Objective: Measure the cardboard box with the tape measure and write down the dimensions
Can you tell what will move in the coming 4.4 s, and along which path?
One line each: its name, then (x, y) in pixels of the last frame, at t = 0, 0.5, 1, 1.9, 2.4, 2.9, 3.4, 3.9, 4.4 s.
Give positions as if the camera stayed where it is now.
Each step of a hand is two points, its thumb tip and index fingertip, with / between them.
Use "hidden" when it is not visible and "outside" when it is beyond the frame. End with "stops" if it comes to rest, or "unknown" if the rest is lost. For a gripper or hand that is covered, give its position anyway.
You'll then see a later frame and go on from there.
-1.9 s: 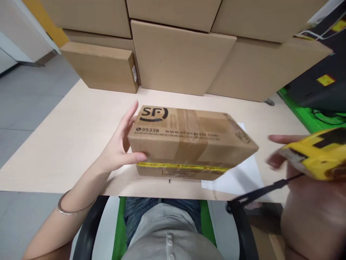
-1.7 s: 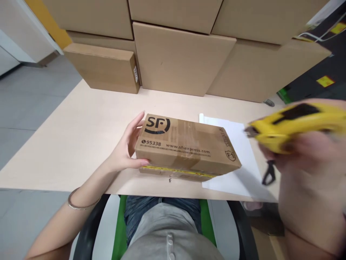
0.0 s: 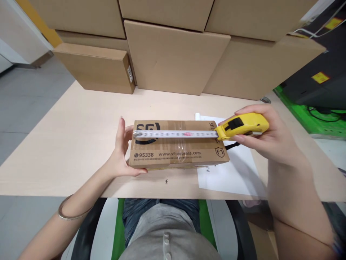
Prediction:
SF Express cardboard box with yellow tape: (180, 144) (167, 144) (179, 146) (181, 160) (174, 159) (165, 157) (166, 156) (168, 155) (168, 154)
yellow tape measure: (243, 126) (240, 115) (218, 105) (216, 107) (215, 102) (181, 126) (170, 141) stops
black pen: hidden (210, 148) (210, 148) (210, 148) (210, 148) (210, 148) (211, 148) (212, 148) (259, 177)
left hand: (146, 177)/(123, 121) (144, 211)/(147, 166) (160, 127)/(145, 98) (163, 134)/(165, 112) (155, 132)/(142, 100) (138, 135)/(150, 132) (150, 141)/(152, 128) (151, 141)/(153, 129) (151, 140)/(154, 131)
right hand: (227, 138)/(234, 115) (230, 117)/(238, 111) (204, 112)/(213, 100) (202, 116)/(210, 104) (208, 105)/(214, 97) (177, 122)/(175, 111) (185, 122)/(183, 119) (212, 150)/(216, 159) (223, 172)/(233, 172)

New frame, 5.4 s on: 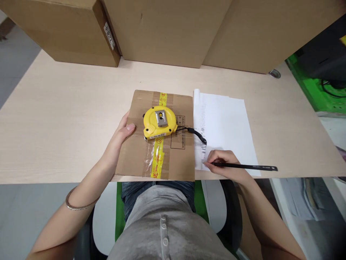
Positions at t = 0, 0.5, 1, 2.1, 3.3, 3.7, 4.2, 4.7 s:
black pen: (243, 166) (244, 167) (242, 166) (246, 167) (243, 168) (247, 164) (213, 125) (213, 138)
right hand: (203, 163)/(212, 168) (204, 162)/(213, 169) (204, 163)/(212, 169) (206, 162)/(216, 169) (204, 163)/(213, 170) (205, 163)/(216, 168) (207, 133)/(222, 146) (157, 138)/(156, 106)

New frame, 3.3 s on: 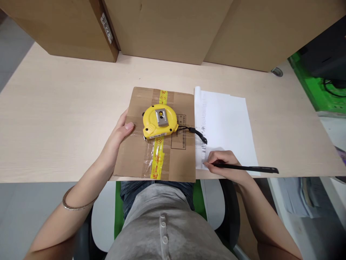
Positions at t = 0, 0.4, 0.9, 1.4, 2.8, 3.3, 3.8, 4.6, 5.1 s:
SF Express cardboard box with yellow tape: (158, 136) (158, 136) (159, 136) (161, 135) (161, 125) (167, 131) (170, 139) (169, 132) (169, 132)
yellow tape measure: (160, 121) (160, 121) (160, 121) (160, 120) (271, 129) (259, 133) (125, 102) (232, 108) (230, 100)
black pen: (243, 168) (248, 164) (214, 123) (216, 143) stops
right hand: (204, 163)/(213, 170) (205, 162)/(216, 167) (207, 132)/(223, 145) (157, 137)/(155, 104) (273, 128)/(245, 116) (246, 139)/(251, 120) (121, 114)/(103, 102) (218, 123)/(222, 103) (213, 116)/(213, 81)

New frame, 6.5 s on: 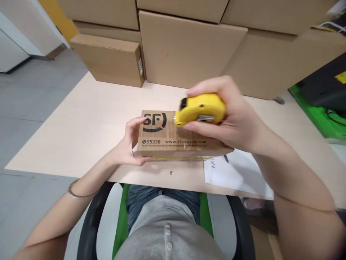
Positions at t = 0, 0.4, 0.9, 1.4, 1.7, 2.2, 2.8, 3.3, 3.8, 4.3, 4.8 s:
SF Express cardboard box with yellow tape: (181, 137) (183, 144) (183, 136) (182, 137) (180, 135) (185, 143) (193, 144) (194, 147) (193, 147) (171, 142) (177, 146)
yellow tape measure: (201, 110) (152, 117) (253, 122) (252, 123) (240, 119) (210, 95) (196, 89) (218, 96) (229, 101) (221, 90) (179, 133)
left hand: (151, 162)/(144, 120) (151, 164)/(138, 117) (149, 164)/(143, 125) (147, 164)/(142, 127) (150, 170)/(131, 116) (166, 185)/(173, 168) (176, 127)/(174, 94) (176, 129)/(178, 104) (174, 128)/(178, 107) (152, 121)/(153, 99) (155, 132)/(162, 122)
right hand: (188, 129)/(185, 99) (150, 130)/(135, 117) (239, 135)/(241, 113) (239, 135)/(245, 115) (229, 133)/(232, 109) (199, 101)/(204, 77) (183, 100)/(186, 75) (206, 108)/(211, 85) (215, 112)/(225, 89) (209, 103)/(223, 72) (172, 129)/(175, 125)

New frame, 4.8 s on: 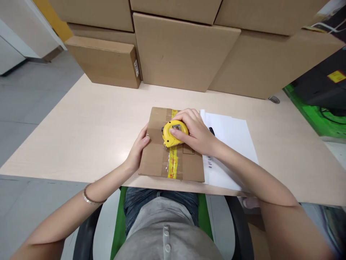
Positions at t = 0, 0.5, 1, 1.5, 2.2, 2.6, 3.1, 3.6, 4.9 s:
black pen: (212, 132) (216, 140) (260, 171) (251, 183) (248, 184) (250, 185) (251, 186) (251, 185) (255, 179)
right hand: (167, 130)/(170, 126) (214, 145)/(223, 152) (221, 161)/(228, 166) (211, 179)/(222, 181) (210, 180)/(219, 185) (212, 180)/(221, 186) (212, 180)/(221, 186) (211, 181)/(221, 187) (214, 178)/(227, 183)

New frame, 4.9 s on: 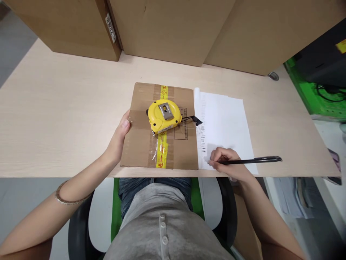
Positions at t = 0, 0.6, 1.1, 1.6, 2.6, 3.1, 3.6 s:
SF Express cardboard box with yellow tape: (162, 128) (162, 127) (164, 129) (160, 132) (172, 129) (176, 128) (176, 132)
yellow tape measure: (164, 116) (164, 116) (164, 116) (173, 114) (198, 107) (216, 102) (157, 104)
black pen: (248, 161) (214, 121) (202, 137) (202, 137) (202, 137) (202, 137) hidden
left hand: (129, 116)/(144, 115) (130, 116)/(143, 111) (130, 119)/(144, 109) (118, 149)/(123, 115) unknown
right hand: (206, 162)/(219, 166) (205, 129)/(219, 140) (176, 129)/(169, 97) (170, 136)/(171, 117) unknown

